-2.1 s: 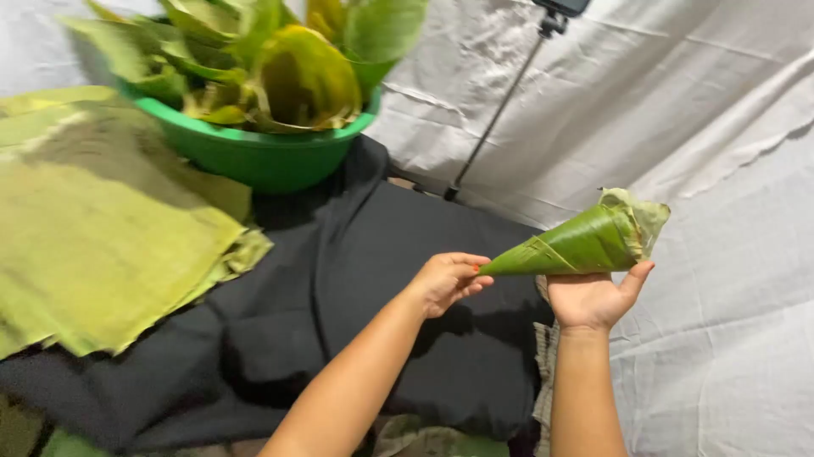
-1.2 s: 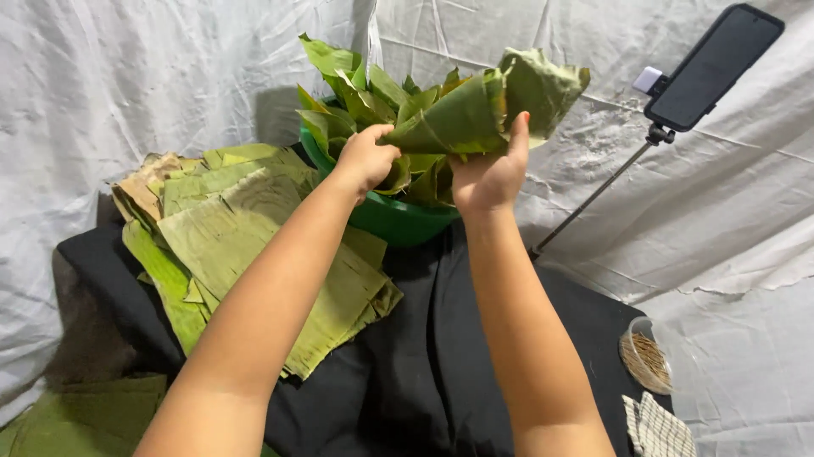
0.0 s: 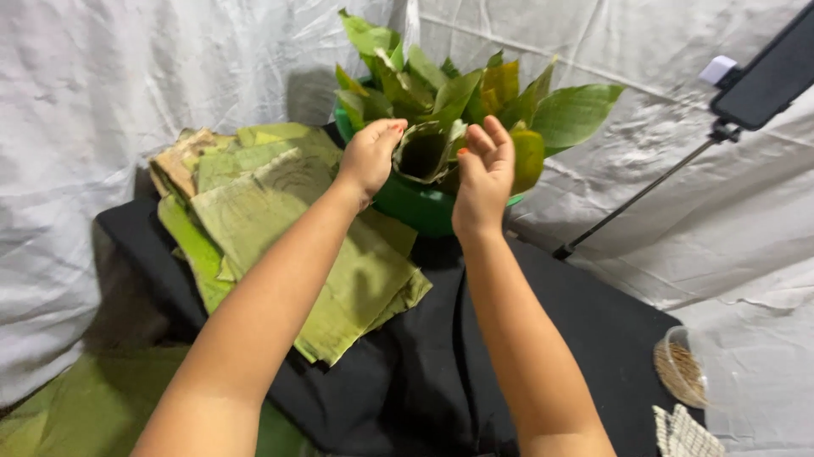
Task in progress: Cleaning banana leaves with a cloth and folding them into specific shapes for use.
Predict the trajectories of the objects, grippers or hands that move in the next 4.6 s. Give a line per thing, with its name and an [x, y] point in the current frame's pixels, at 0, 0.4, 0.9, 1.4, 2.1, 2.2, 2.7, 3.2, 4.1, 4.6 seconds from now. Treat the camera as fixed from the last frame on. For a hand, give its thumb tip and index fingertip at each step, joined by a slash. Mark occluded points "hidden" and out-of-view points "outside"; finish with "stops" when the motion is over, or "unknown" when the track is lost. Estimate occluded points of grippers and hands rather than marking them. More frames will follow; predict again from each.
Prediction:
rectangular banana leaf sheet: [312, 248] [312, 248] [312, 248] [296, 237] [387, 285] [426, 298] [553, 365] [567, 375] [588, 386] [588, 386]
white checkered cloth: [687, 434] [687, 434] [687, 434] [687, 434] [687, 434] [687, 434] [687, 434] [687, 434] outside [517, 373]
left hand: [401, 131]/[408, 125] [298, 170]/[304, 159] [211, 220]/[199, 206] [198, 227]/[198, 219] [294, 268]/[301, 263] [343, 289]/[352, 285] [480, 351]/[452, 313] [460, 352]/[450, 326] [453, 356]/[450, 328] [458, 357]/[462, 330]
right hand: [462, 156]/[491, 117] [423, 231]/[443, 195] [338, 343]/[334, 321] [344, 338]/[344, 320] [467, 377]/[469, 344] [504, 391]/[506, 356] outside/[633, 422] outside/[650, 450] outside [480, 363]/[482, 332]

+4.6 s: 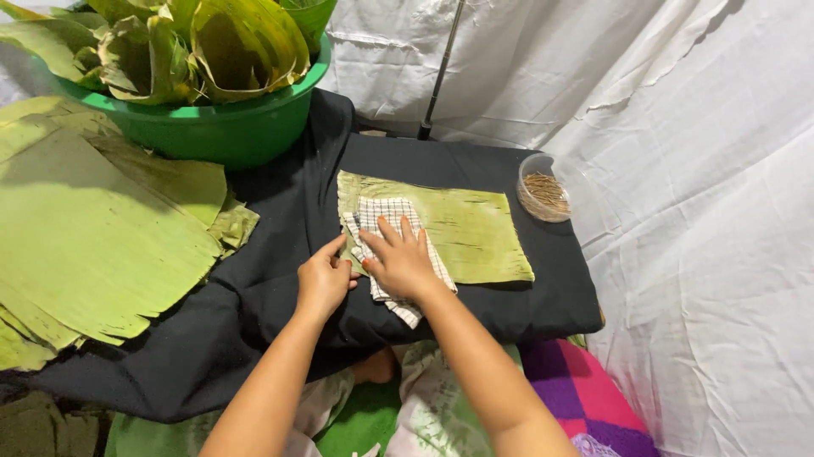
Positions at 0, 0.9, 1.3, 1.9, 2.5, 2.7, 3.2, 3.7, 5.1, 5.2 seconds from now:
white checkered cloth: [398, 254] [462, 237] [389, 241] [484, 217] [414, 249] [458, 250] [502, 256] [468, 263] [387, 230] [426, 246]
left hand: [344, 264]/[342, 240] [345, 272]/[352, 261] [348, 272]/[353, 265] [347, 274]/[352, 265] [346, 275]/[350, 267] [347, 274]/[351, 267] [346, 279]/[354, 273] [346, 269]/[327, 239] [421, 230]/[410, 230] [468, 264]/[462, 234]
right hand: [366, 260]/[362, 234] [462, 218]/[454, 208] [361, 242]/[361, 218] [476, 204]/[475, 198] [392, 265]/[394, 235] [427, 265]/[439, 235] [513, 239]/[512, 224] [501, 259]/[498, 244] [508, 267]/[498, 256] [507, 267]/[498, 257]

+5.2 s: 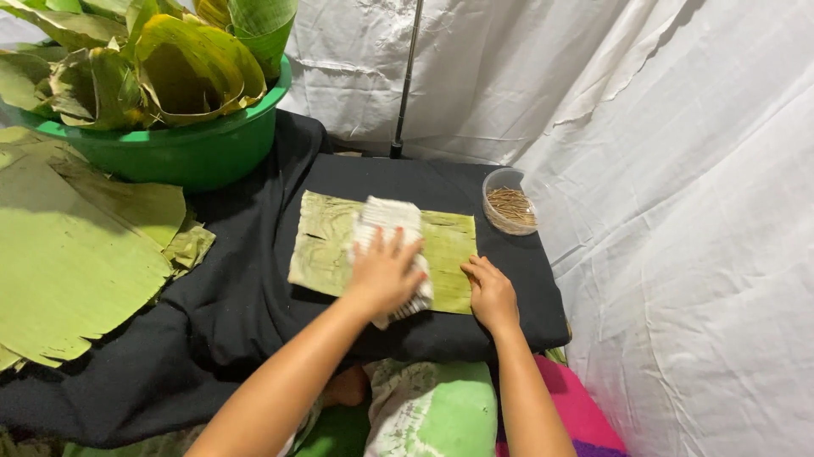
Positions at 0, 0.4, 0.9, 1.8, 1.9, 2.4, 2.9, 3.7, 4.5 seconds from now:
white checkered cloth: [390, 258] [383, 235] [316, 222] [309, 241] [296, 238] [367, 238] [314, 228] [357, 259] [301, 245]
left hand: [425, 274]/[421, 244] [418, 257]/[408, 232] [335, 216]/[333, 205] [350, 257]/[346, 234] [314, 245]/[323, 221] [382, 249]/[401, 225] [348, 239]/[346, 215] [393, 282]/[387, 252] [306, 237]/[307, 218]

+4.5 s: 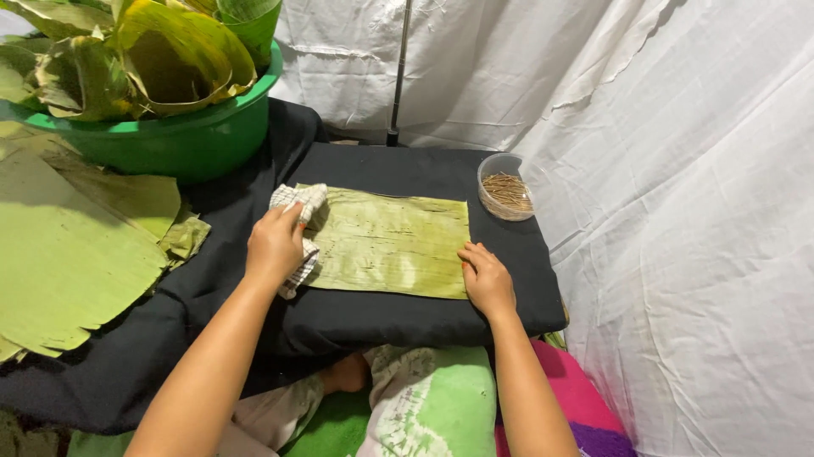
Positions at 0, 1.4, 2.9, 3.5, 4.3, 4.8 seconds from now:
white checkered cloth: [295, 235] [202, 246] [202, 246] [197, 237] [246, 241] [291, 225]
left hand: [300, 227]/[301, 207] [291, 275]/[294, 272] [309, 203]/[310, 204] [231, 251]/[221, 238] [319, 268]/[295, 240] [288, 225]/[290, 220]
right hand: [466, 265]/[461, 253] [478, 280]/[473, 274] [481, 219]/[482, 203] [453, 245]/[456, 234] stops

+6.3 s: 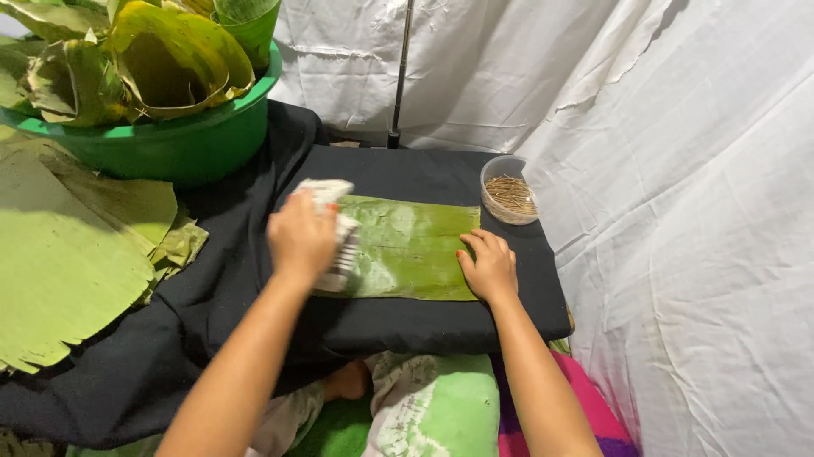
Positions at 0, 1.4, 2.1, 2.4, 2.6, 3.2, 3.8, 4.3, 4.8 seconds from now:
white checkered cloth: [326, 235] [387, 249] [340, 253] [309, 250] [327, 244] [385, 232] [314, 226] [325, 263] [288, 257]
left hand: [334, 207]/[312, 196] [407, 248]/[402, 230] [375, 264]/[359, 239] [332, 259]/[322, 239] [338, 240]/[340, 220] [417, 248]/[409, 224] [308, 202]/[311, 203] [360, 285]/[359, 257] [294, 230]/[289, 233]

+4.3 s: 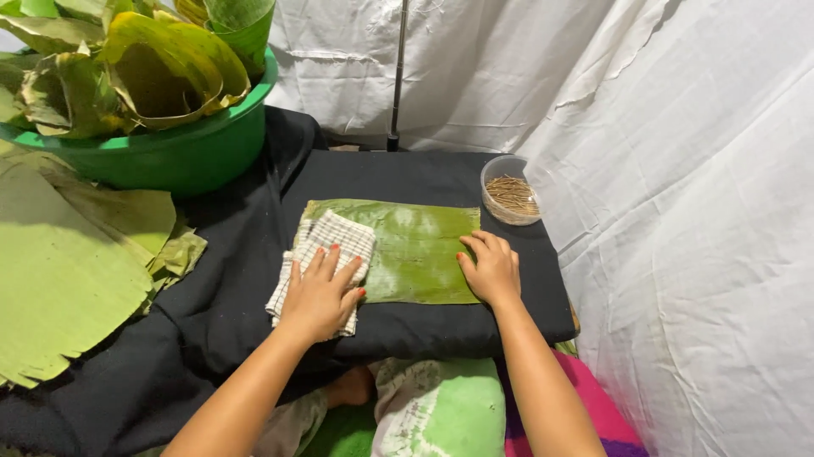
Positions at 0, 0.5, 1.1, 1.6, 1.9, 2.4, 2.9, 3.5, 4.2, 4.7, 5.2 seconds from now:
white checkered cloth: [326, 269] [289, 263] [404, 279] [398, 279] [455, 275] [386, 249] [427, 235] [374, 245] [466, 261] [363, 253] [453, 233]
left hand: [360, 290]/[359, 262] [293, 237]/[289, 240] [349, 255]/[347, 237] [321, 263]/[319, 242] stops
right hand: [461, 256]/[462, 242] [459, 255]/[461, 242] [460, 253]/[463, 241] [356, 275]/[377, 246] [433, 267]/[433, 246] [360, 235]/[360, 215] [407, 234]/[408, 213] [361, 237]/[362, 217] [460, 252]/[462, 242] [338, 258]/[342, 232] [441, 224]/[444, 215]

